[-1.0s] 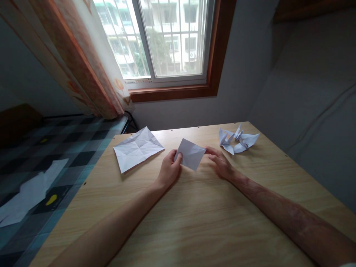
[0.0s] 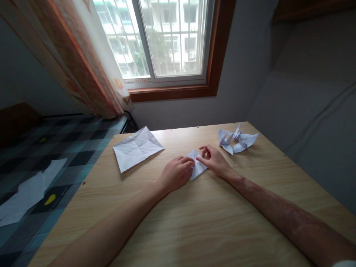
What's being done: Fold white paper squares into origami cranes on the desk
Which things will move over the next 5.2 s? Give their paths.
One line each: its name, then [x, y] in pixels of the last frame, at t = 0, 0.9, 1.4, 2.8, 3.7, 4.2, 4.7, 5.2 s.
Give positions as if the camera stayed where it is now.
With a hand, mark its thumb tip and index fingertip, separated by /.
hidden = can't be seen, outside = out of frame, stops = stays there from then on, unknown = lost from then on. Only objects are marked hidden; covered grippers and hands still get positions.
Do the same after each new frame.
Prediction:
partly folded white origami paper: [196, 165] [191, 164] [190, 165] [190, 166] [189, 166] [189, 162] [191, 163] [191, 164]
left hand: [191, 169]/[197, 168] [186, 161]/[188, 159] [186, 161]/[187, 156] [185, 161]/[186, 154] [185, 161]/[182, 155] [186, 163]/[180, 159] [188, 164]/[190, 164] [185, 162]/[191, 156]
right hand: [197, 158]/[199, 151] [196, 164]/[194, 150] [197, 163]/[190, 157] [204, 172]/[196, 174] [199, 171]/[188, 171] [197, 168]/[191, 167] [198, 165]/[192, 166] [197, 163]/[192, 163]

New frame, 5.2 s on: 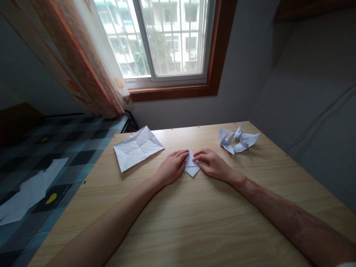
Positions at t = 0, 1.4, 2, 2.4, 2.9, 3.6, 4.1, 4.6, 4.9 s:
left hand: [186, 162]/[192, 155] [187, 173]/[197, 174] [192, 171]/[195, 170] [188, 163]/[189, 163] [186, 162]/[190, 164] [184, 162]/[188, 163] [180, 161]/[186, 164] [186, 164]/[188, 161] [189, 166]/[190, 164]
right hand: [198, 163]/[193, 163] [199, 158]/[194, 149] [198, 163]/[192, 162] [193, 169]/[195, 167] [194, 166]/[191, 166] [194, 166]/[192, 167] [193, 168]/[195, 167] [194, 174]/[194, 165] [200, 158]/[193, 158]

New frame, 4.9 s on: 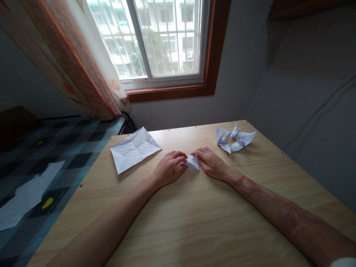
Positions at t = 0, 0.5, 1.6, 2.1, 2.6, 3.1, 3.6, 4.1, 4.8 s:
partly folded white origami paper: [192, 162] [191, 166] [190, 161] [186, 161] [186, 158] [186, 158] [186, 159] [186, 160] [180, 160]
left hand: [186, 166]/[188, 165] [181, 166]/[186, 169] [178, 162]/[186, 162] [193, 173]/[181, 167] [187, 167]/[183, 167] [186, 166]/[183, 167] [186, 163]/[182, 166] [181, 167]/[181, 168] [174, 160]/[172, 160]
right hand: [197, 158]/[190, 158] [195, 160]/[201, 165] [201, 163]/[192, 156] [199, 165]/[192, 160] [197, 165]/[191, 157] [198, 165]/[191, 157] [198, 165]/[191, 156] [196, 165]/[194, 157] [192, 178]/[183, 171]

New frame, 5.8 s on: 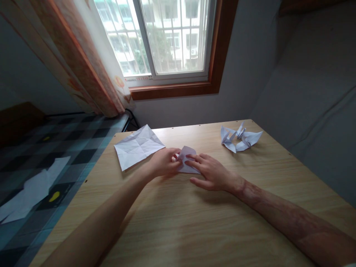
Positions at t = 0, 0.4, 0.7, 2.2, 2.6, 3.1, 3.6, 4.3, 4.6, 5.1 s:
partly folded white origami paper: [187, 159] [187, 159] [186, 158] [184, 161] [182, 157] [183, 162] [185, 160] [187, 164] [186, 169] [187, 170]
left hand: [181, 162]/[184, 161] [186, 160]/[184, 162] [183, 150]/[181, 155] [177, 168]/[173, 163] [176, 162]/[177, 161] [171, 152]/[171, 152] [178, 153]/[173, 155] [182, 162]/[181, 162] [183, 160]/[187, 160] [182, 164]/[193, 166]
right hand: [191, 180]/[185, 164] [189, 180]/[183, 162] [188, 182]/[182, 162] [190, 183]/[184, 170] [190, 183]/[184, 170] [193, 171]/[193, 174] [194, 169]/[191, 171] [192, 172]/[188, 159] [194, 167]/[188, 160] [196, 165]/[192, 162]

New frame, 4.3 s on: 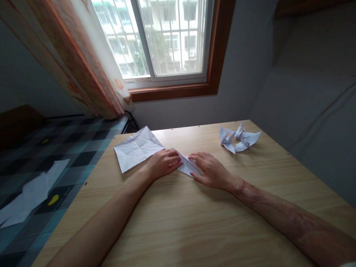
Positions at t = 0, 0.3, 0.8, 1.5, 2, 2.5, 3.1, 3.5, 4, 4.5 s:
partly folded white origami paper: [186, 165] [186, 170] [187, 172] [186, 172] [185, 173] [187, 167] [187, 157] [188, 154] [188, 169] [186, 166]
left hand: [182, 163]/[181, 163] [182, 162]/[186, 161] [181, 165]/[193, 167] [182, 161]/[189, 156] [185, 165]/[188, 164] [187, 169]/[187, 169] [179, 168]/[183, 167] [185, 152]/[184, 155] [188, 165]/[179, 168] [179, 166]/[179, 163]
right hand: [192, 173]/[187, 160] [194, 168]/[188, 161] [196, 166]/[192, 163] [194, 171]/[185, 164] [195, 172]/[188, 170] [200, 166]/[193, 162] [197, 165]/[193, 160] [197, 163]/[194, 146] [195, 165]/[194, 166] [193, 168]/[192, 165]

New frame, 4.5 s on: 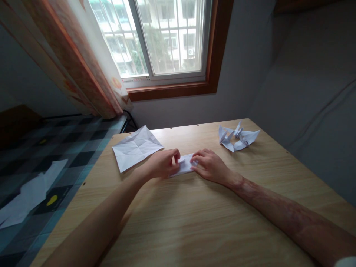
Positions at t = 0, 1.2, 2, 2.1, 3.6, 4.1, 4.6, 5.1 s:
partly folded white origami paper: [185, 165] [188, 168] [189, 164] [189, 163] [186, 157] [180, 155] stops
left hand: [178, 165]/[178, 162] [183, 185]/[181, 173] [184, 175]/[179, 170] [185, 175]/[179, 170] [180, 162]/[175, 164] [173, 155]/[170, 154] [173, 151]/[167, 153] [176, 153]/[173, 155]
right hand: [192, 167]/[191, 164] [195, 161]/[192, 164] [202, 163]/[189, 161] [202, 162]/[189, 160] [195, 166]/[188, 163] [194, 169]/[187, 168] [194, 170]/[188, 171] [193, 169]/[191, 172]

